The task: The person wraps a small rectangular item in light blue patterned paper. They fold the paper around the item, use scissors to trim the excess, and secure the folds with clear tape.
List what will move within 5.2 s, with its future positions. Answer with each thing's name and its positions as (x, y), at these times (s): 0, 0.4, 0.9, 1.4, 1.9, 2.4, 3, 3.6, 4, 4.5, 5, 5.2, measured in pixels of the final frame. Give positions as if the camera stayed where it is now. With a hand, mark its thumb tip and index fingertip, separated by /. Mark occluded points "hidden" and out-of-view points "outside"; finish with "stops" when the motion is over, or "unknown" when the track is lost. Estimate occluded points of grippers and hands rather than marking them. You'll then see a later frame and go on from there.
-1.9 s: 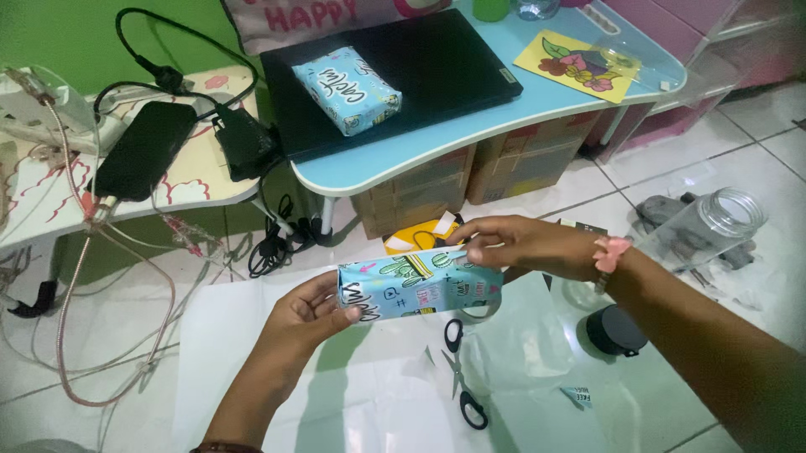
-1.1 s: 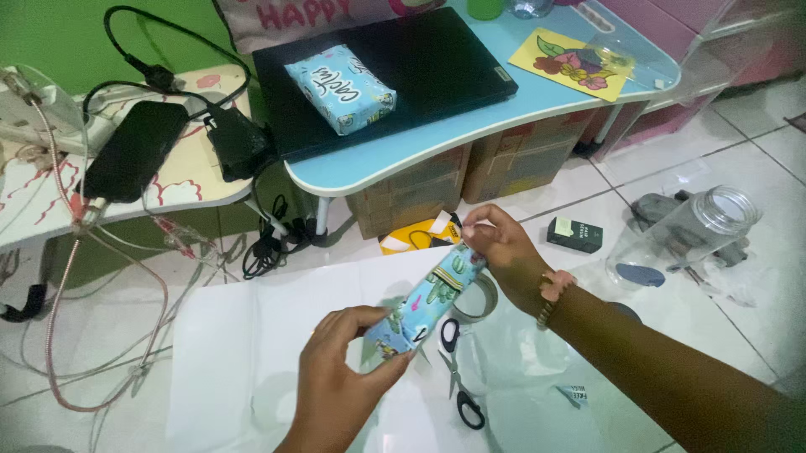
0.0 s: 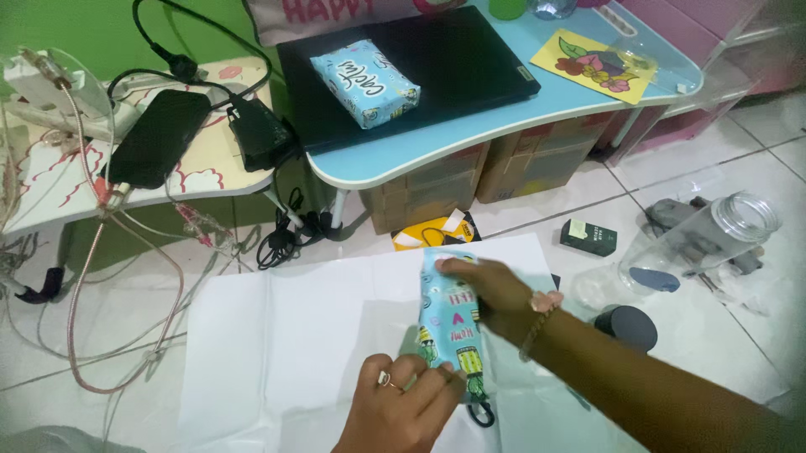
blue cactus-paper wrapped package: (451, 322) (440, 311) (444, 337) (432, 400) (422, 414) (421, 414) (399, 341) (386, 341) (388, 357) (398, 366) (415, 375) (414, 373)
roll of tape: (490, 292) (490, 292) (490, 292) (490, 292) (479, 290) (477, 288) (437, 296) (387, 305) (382, 329) (369, 338) (353, 339) (357, 339)
left hand: (446, 392)/(453, 376) (418, 346)/(400, 320) (391, 321)/(378, 315) (417, 379)/(415, 353) (406, 387)/(406, 382) (405, 382)/(406, 380) (358, 306)/(359, 302) (360, 306)/(358, 303) (362, 317)/(358, 309) (377, 330)/(371, 328) (382, 326)/(373, 320) (382, 328)/(374, 318)
right hand: (438, 268)/(437, 279) (502, 238)/(504, 236) (416, 322)/(411, 314) (465, 328)/(465, 318) (506, 305)/(504, 299) (485, 329)/(465, 285) (474, 296)/(468, 282) (403, 338)/(388, 326) (397, 349)/(390, 339) (402, 355)/(392, 335) (396, 347)/(399, 309) (403, 352)/(396, 325)

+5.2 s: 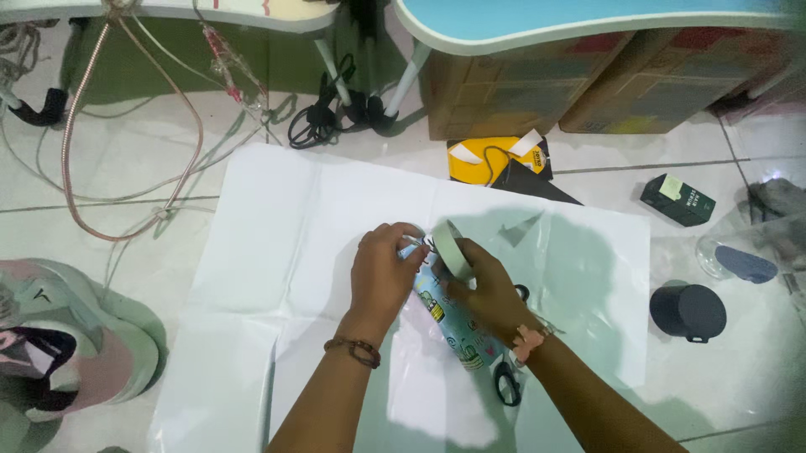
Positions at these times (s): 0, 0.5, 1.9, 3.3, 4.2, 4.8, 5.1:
roll of tape: (452, 250) (444, 247) (442, 248) (480, 245) (473, 285) (442, 257) (427, 250)
left hand: (423, 252)/(417, 239) (418, 255)/(414, 240) (413, 260)/(430, 236) (427, 254)/(419, 229) (423, 261)/(417, 222) (437, 243)/(442, 250) (421, 248)/(427, 250)
right hand: (442, 285)/(440, 253) (452, 287)/(442, 250) (428, 281)/(433, 271) (459, 253)/(452, 224) (462, 270)/(452, 258) (454, 250)/(452, 224) (446, 255)/(440, 229)

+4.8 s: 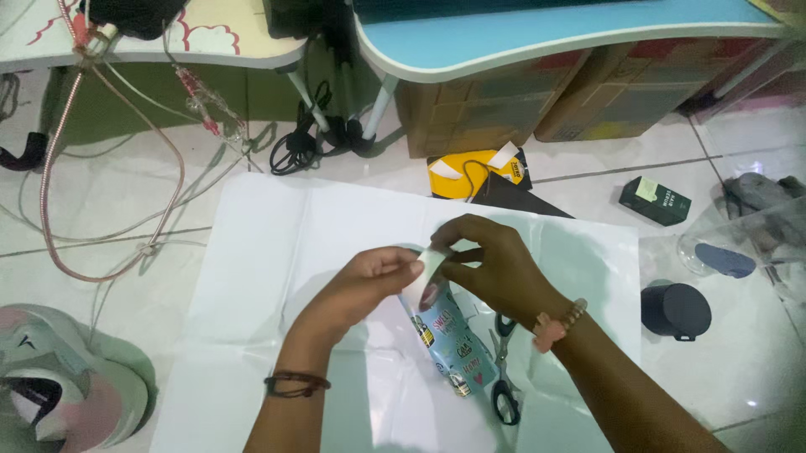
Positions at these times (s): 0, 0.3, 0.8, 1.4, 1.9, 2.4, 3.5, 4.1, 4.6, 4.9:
blue cactus-paper wrapped package: (448, 337) (448, 337) (448, 337) (448, 337) (448, 337) (448, 337) (449, 326) (458, 308) (469, 299) (469, 301)
roll of tape: (427, 277) (410, 271) (401, 246) (401, 255) (418, 261) (459, 262) (508, 290) (541, 274) (548, 264) (549, 263)
left hand: (422, 262)/(428, 269) (406, 269)/(413, 270) (416, 270)/(414, 271) (410, 271)/(408, 275) (385, 245)/(401, 248) (410, 244)/(433, 246) (456, 298)/(396, 262) (471, 295)/(437, 238) (485, 300)/(460, 256) (476, 304)/(462, 257)
right hand: (439, 269)/(435, 242) (429, 274)/(423, 249) (428, 272)/(430, 251) (422, 276)/(422, 264) (479, 215)/(467, 225) (476, 221)/(464, 203) (479, 283)/(470, 266) (504, 266)/(482, 252) (507, 254)/(491, 243) (510, 256)/(485, 249)

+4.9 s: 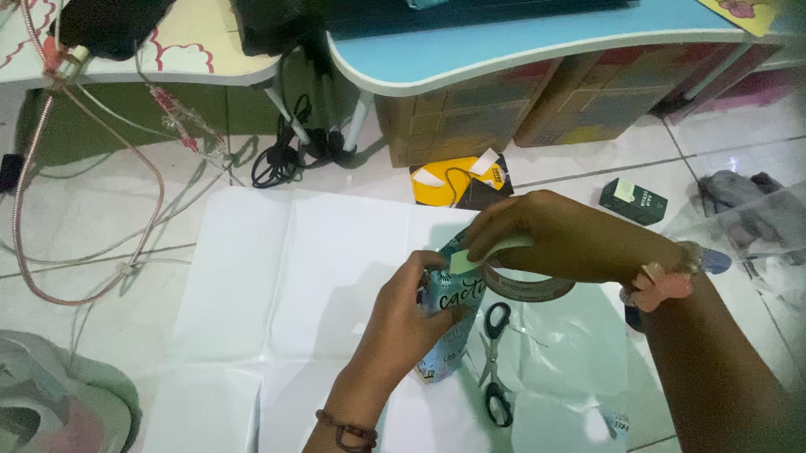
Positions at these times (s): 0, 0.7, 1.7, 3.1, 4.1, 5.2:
blue cactus-paper wrapped package: (450, 312) (450, 313) (435, 317) (397, 267) (386, 266) (400, 255)
roll of tape: (528, 272) (526, 269) (488, 257) (447, 185) (437, 197) (471, 197)
black-handled scissors: (491, 362) (491, 362) (491, 362) (499, 365) (495, 371) (502, 274)
left hand: (459, 313)/(444, 267) (467, 314)/(444, 269) (451, 308)/(437, 255) (407, 260)/(382, 224) (404, 257)/(378, 218) (425, 263)/(408, 220)
right hand: (490, 265)/(466, 259) (498, 269)/(473, 266) (478, 266)/(460, 255) (497, 327)/(495, 308) (510, 393)/(486, 360) (522, 264)/(493, 299)

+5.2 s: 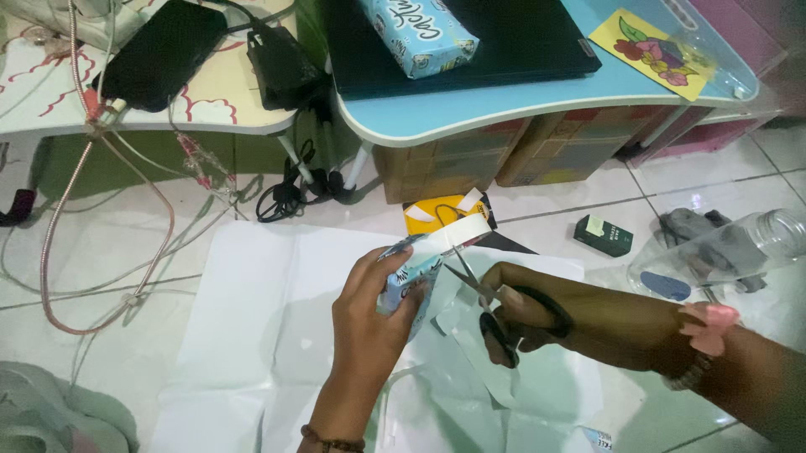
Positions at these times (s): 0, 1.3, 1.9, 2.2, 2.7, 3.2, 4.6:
blue cactus-paper wrapped package: (405, 283) (409, 284) (419, 292) (415, 288) (420, 292) (427, 292) (419, 288)
roll of tape: (461, 233) (465, 238) (475, 242) (471, 245) (476, 250) (478, 253) hidden
left hand: (422, 290)/(408, 252) (423, 290)/(409, 254) (432, 296)/(416, 259) (430, 296)/(416, 261) (434, 301)/(421, 266) (438, 306)/(424, 271) (424, 305)/(419, 275)
right hand: (504, 289)/(482, 319) (492, 275)/(471, 315) (487, 285)/(481, 313) (483, 286)/(498, 312) (478, 283)/(475, 310) (474, 291)/(483, 314) (495, 269)/(488, 305)

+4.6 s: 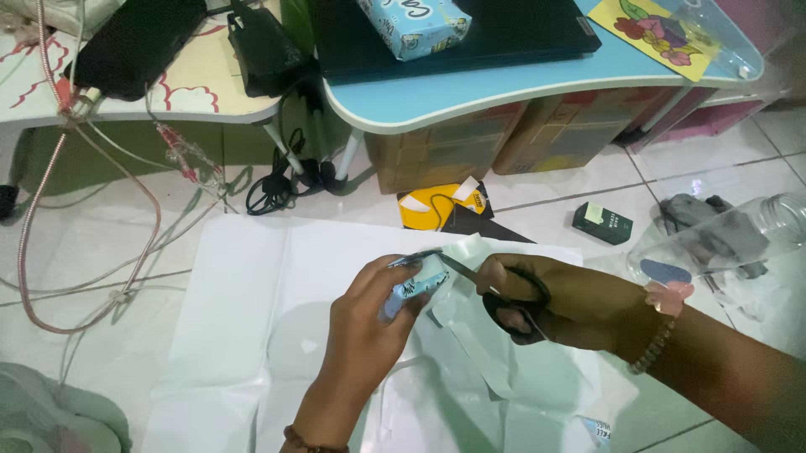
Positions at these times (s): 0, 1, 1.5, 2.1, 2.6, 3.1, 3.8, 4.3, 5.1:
blue cactus-paper wrapped package: (416, 282) (382, 306) (389, 332) (404, 300) (406, 294) (418, 287) (416, 295) (419, 297) (428, 288)
roll of tape: hidden (444, 270) (478, 285) (525, 321) (537, 336) stops
black-handled scissors: (486, 287) (464, 318) stops
left hand: (420, 299)/(415, 269) (389, 296)/(375, 257) (410, 306)/(406, 266) (407, 270)/(389, 234) (416, 279)/(397, 234) (430, 280)/(412, 236) (427, 288)/(411, 250) (435, 290)/(419, 246) (427, 276)/(400, 238)
right hand: (494, 261)/(487, 299) (480, 312)/(480, 306) (463, 262)/(454, 246) (491, 325)/(498, 309) (474, 256)/(469, 242) (440, 260)/(431, 231) (443, 272)/(432, 240) (451, 274)/(444, 251) (442, 281)/(406, 265)

